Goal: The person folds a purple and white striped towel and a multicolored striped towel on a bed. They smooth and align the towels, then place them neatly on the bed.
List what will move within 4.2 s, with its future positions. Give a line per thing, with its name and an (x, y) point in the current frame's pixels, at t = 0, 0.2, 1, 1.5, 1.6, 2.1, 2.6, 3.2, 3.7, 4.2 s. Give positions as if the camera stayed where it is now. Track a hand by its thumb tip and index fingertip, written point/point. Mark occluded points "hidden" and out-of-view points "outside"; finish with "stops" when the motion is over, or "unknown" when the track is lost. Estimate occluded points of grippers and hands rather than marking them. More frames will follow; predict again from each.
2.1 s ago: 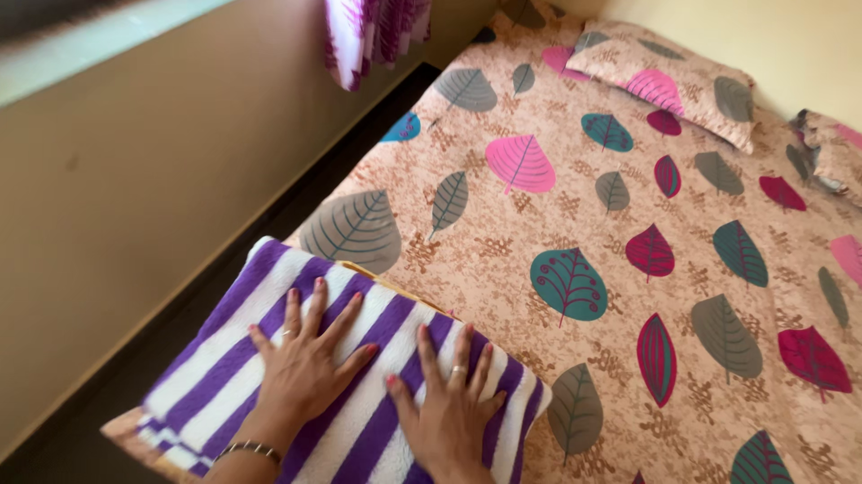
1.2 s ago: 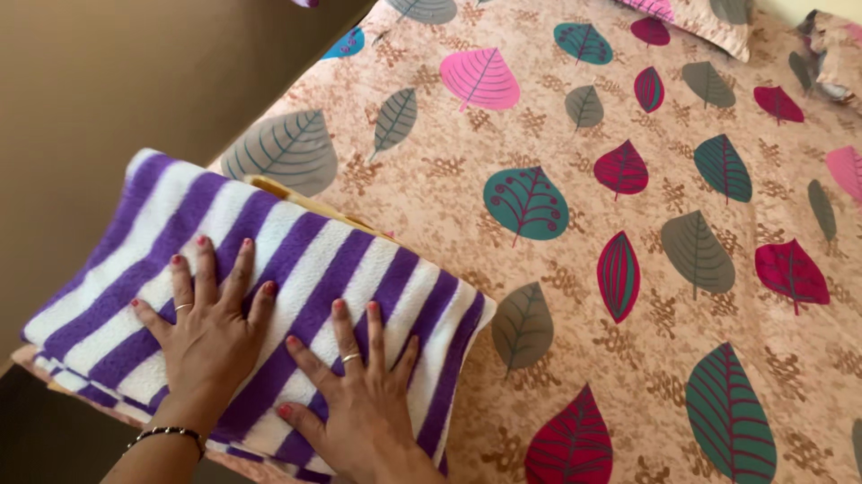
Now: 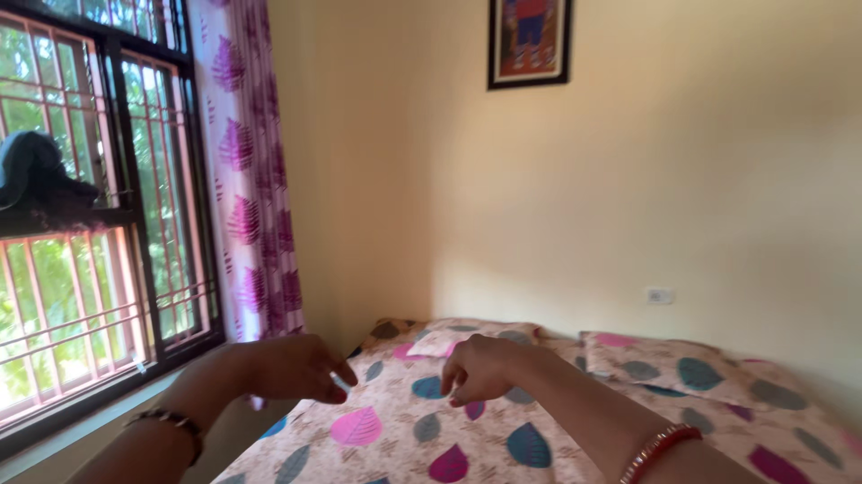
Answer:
left hand: (344, 394)/(351, 380) (421, 409)/(432, 379) outside outside outside outside outside outside outside outside
right hand: (451, 398)/(443, 385) (569, 425)/(553, 406) outside unknown

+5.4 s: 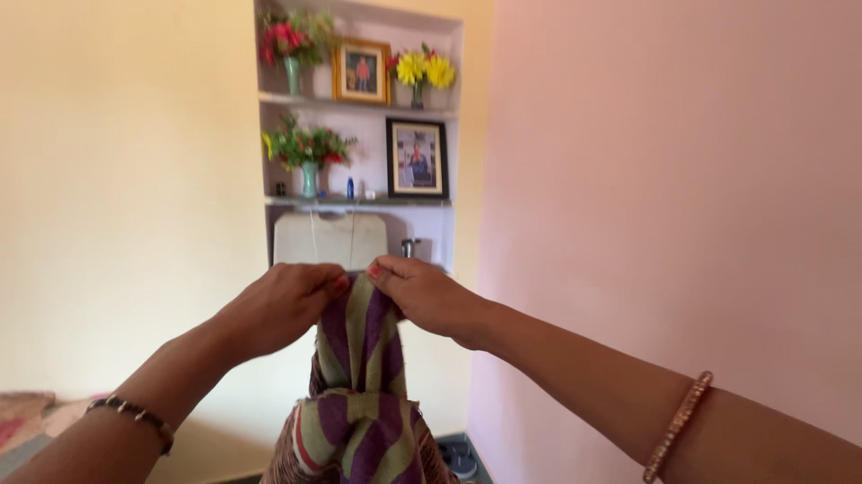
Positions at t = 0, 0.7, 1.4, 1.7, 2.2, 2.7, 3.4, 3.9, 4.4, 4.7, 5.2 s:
green, purple and brown striped towel: (361, 397) (365, 391) (403, 462) outside outside outside outside outside outside outside outside
left hand: (338, 281)/(328, 306) (375, 251)/(369, 265) (405, 358)/(405, 388) (414, 458)/outside (385, 436)/(380, 450) (394, 447)/(387, 474) (399, 407)/(395, 418) (197, 439)/(171, 442) (448, 482)/outside (402, 406)/(393, 409) (292, 407)/(273, 401)
right hand: (370, 271)/(367, 298) (409, 246)/(405, 269) (425, 321)/(416, 353) (463, 395)/(465, 437) (484, 401)/(479, 439) (467, 434)/(467, 475) outside outside (451, 448)/(445, 468) outside/(429, 481) (468, 437)/(453, 450)

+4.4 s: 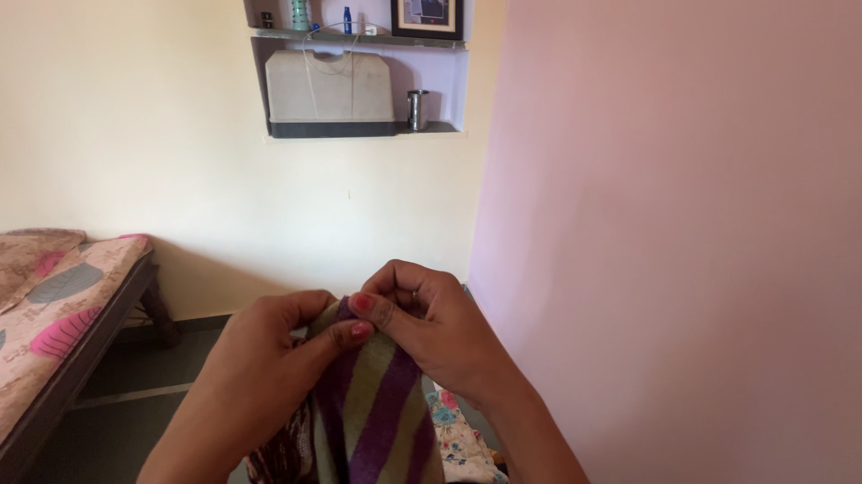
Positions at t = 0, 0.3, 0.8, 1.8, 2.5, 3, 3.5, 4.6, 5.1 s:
green, purple and brown striped towel: (366, 417) (330, 392) (243, 365) (285, 382) (313, 442) (295, 426) (221, 299) (209, 287) (234, 327)
left hand: (361, 325)/(346, 336) (297, 241)/(293, 246) (146, 232)/(138, 227) (219, 220)/(226, 233) (316, 323)/(319, 320) (289, 262)/(281, 296) (123, 123)/(109, 141) (4, 39)/(30, 79) (204, 225)/(232, 223)
right hand: (355, 290)/(354, 310) (356, 328)/(347, 323) (395, 283)/(384, 296) (355, 375)/(353, 361) (296, 312)/(310, 342) (306, 273)/(304, 293) (335, 255)/(335, 276) (331, 244)/(358, 275) (129, 182)/(215, 214)

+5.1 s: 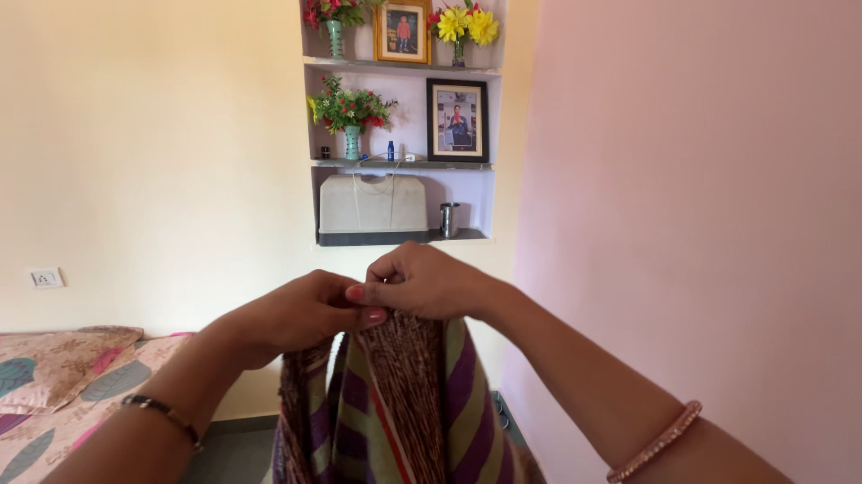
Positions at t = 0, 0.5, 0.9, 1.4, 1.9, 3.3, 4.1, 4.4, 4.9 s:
green, purple and brown striped towel: (397, 403) (386, 400) (388, 391) (392, 399) (429, 445) outside outside outside outside
left hand: (381, 321)/(383, 318) (360, 282)/(346, 293) (321, 257)/(313, 273) (313, 279)/(302, 289) (407, 339)/(401, 325) (392, 477)/outside (407, 452)/outside (401, 446)/(394, 470) (421, 460)/outside
right hand: (350, 292)/(381, 312) (440, 363)/(447, 373) (498, 373)/(491, 370) (530, 306)/(524, 327) (433, 335)/(431, 354) outside/(416, 472) (412, 441)/(402, 468) (397, 469)/(398, 476) (427, 442)/(421, 459)

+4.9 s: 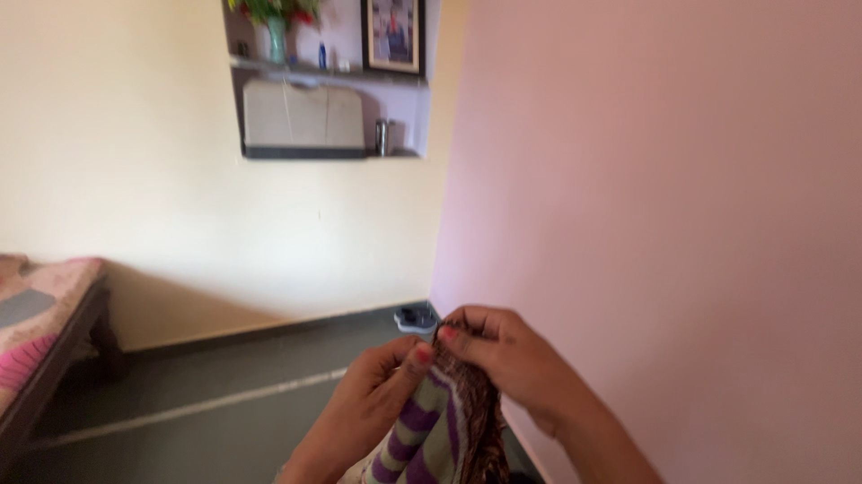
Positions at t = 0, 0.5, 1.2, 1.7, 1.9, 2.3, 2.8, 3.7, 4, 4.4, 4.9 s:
green, purple and brown striped towel: (438, 430) (340, 359) (159, 441) hidden hidden hidden outside outside outside outside outside
left hand: (430, 347)/(436, 371) (273, 358)/(306, 390) outside unknown
right hand: (438, 328)/(429, 346) (350, 53)/(341, 96) outside unknown

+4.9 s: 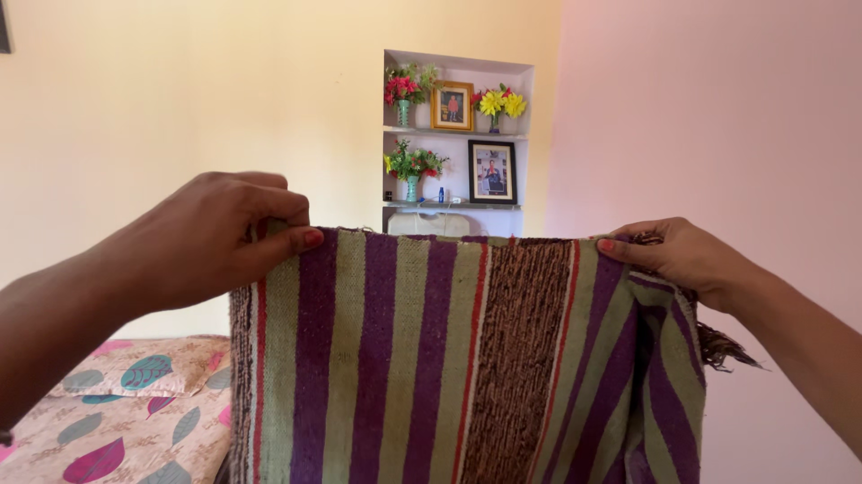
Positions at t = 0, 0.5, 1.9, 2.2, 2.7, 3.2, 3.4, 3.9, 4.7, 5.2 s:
green, purple and brown striped towel: (465, 363) (417, 359) outside outside outside (433, 425) (417, 370) (410, 269) (350, 271) (262, 255)
left hand: (318, 241)/(288, 257) (240, 256)/(251, 293) outside outside (406, 470)/(408, 476) (422, 348)/(424, 360) (400, 304)/(400, 333) (307, 326)/(303, 344) (158, 144)/(162, 124) outside
right hand: (598, 244)/(601, 259) (539, 231)/(535, 242) outside outside outside (418, 322)/(415, 334) (417, 248)/(415, 260) (480, 33)/(478, 50) (536, 126)/(533, 135) (478, 100)/(474, 106)

